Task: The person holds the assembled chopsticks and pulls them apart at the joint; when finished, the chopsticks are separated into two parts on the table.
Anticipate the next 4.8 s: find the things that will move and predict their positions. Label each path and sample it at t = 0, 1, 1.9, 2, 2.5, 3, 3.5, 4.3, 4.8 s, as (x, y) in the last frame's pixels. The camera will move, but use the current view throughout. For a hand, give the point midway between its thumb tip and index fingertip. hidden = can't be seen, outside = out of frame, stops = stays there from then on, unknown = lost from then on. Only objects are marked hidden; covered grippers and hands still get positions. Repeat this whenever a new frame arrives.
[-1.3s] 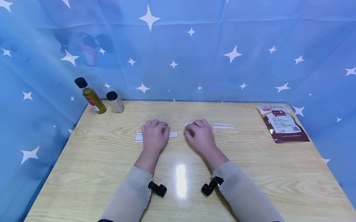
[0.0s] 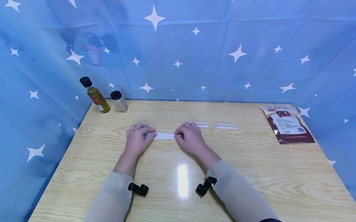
white chopstick half: (154, 133) (154, 133) (157, 131) (159, 131) (165, 133) (179, 135) (191, 136) (204, 138) (201, 136)
white chopstick half: (169, 134) (169, 135) (172, 131) (173, 132) (179, 133) (195, 137) (208, 139) (218, 140) (219, 138)
left hand: (160, 133) (160, 133) (162, 131) (163, 132) (170, 133) (183, 136) (196, 137) (209, 138) (207, 137)
right hand: (179, 136) (180, 137) (181, 132) (182, 132) (187, 134) (202, 137) (214, 139) (222, 139) (223, 139)

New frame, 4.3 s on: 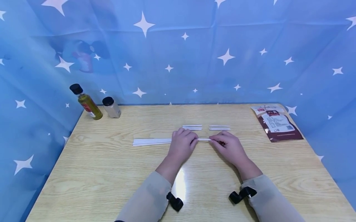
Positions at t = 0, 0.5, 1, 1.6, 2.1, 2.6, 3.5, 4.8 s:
white chopstick half: (197, 139) (195, 138) (196, 139) (198, 134) (198, 132) (198, 131) (198, 129) hidden
white chopstick half: (210, 140) (211, 139) (212, 137) (217, 132) (216, 131) (216, 131) (217, 130) (220, 130)
left hand: (203, 139) (201, 138) (200, 138) (202, 133) (202, 131) (202, 130) (203, 129) (163, 132)
right hand: (215, 140) (216, 140) (217, 137) (223, 133) (222, 131) (223, 130) (222, 129) (181, 132)

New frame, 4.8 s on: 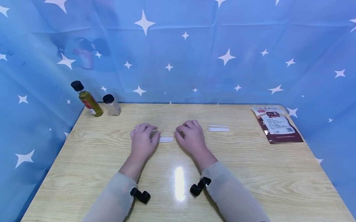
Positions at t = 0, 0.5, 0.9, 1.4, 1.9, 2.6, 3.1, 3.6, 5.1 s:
white chopstick half: (144, 138) (144, 138) (146, 138) (146, 137) (146, 137) (146, 136) (146, 135) (149, 135) (182, 134)
white chopstick half: (165, 138) (165, 138) (162, 137) (163, 137) (162, 138) (164, 136) (163, 136) (166, 135) (200, 135)
left hand: (162, 130) (151, 136) (153, 138) (153, 139) (153, 139) (153, 136) (152, 135) (154, 135) (186, 133)
right hand: (180, 131) (172, 137) (173, 138) (173, 139) (173, 139) (173, 136) (173, 136) (173, 137) (202, 136)

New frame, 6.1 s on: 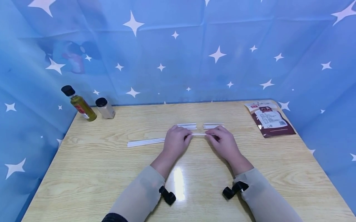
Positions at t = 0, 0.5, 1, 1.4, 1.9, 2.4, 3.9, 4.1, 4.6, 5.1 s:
white chopstick half: (192, 134) (192, 135) (191, 134) (190, 133) (193, 130) (192, 129) (185, 129) stops
white chopstick half: (206, 134) (206, 135) (207, 133) (210, 131) stops
left hand: (197, 134) (197, 135) (196, 134) (195, 133) (197, 131) (197, 130) (192, 127) (189, 129) (175, 133) (161, 136)
right hand: (210, 134) (210, 135) (213, 133) (216, 131) (217, 130) (217, 129) (213, 126) (211, 127) (202, 131) (185, 131)

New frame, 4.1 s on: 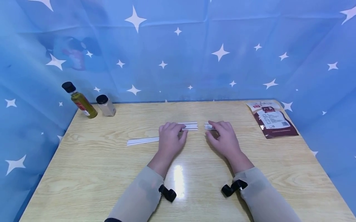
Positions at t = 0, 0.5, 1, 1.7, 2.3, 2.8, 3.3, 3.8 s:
left hand: (191, 129) (176, 132) (162, 135) (147, 139) stops
right hand: (212, 127) (203, 130) (187, 131) (166, 136) stops

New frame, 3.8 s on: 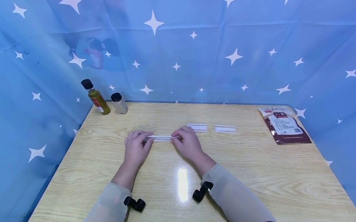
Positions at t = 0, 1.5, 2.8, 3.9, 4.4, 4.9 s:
white jointed chopstick: (162, 136) (180, 141) (209, 140) stops
left hand: (157, 137) (175, 141) (205, 140) stops
right hand: (176, 138) (194, 141) (223, 143) stops

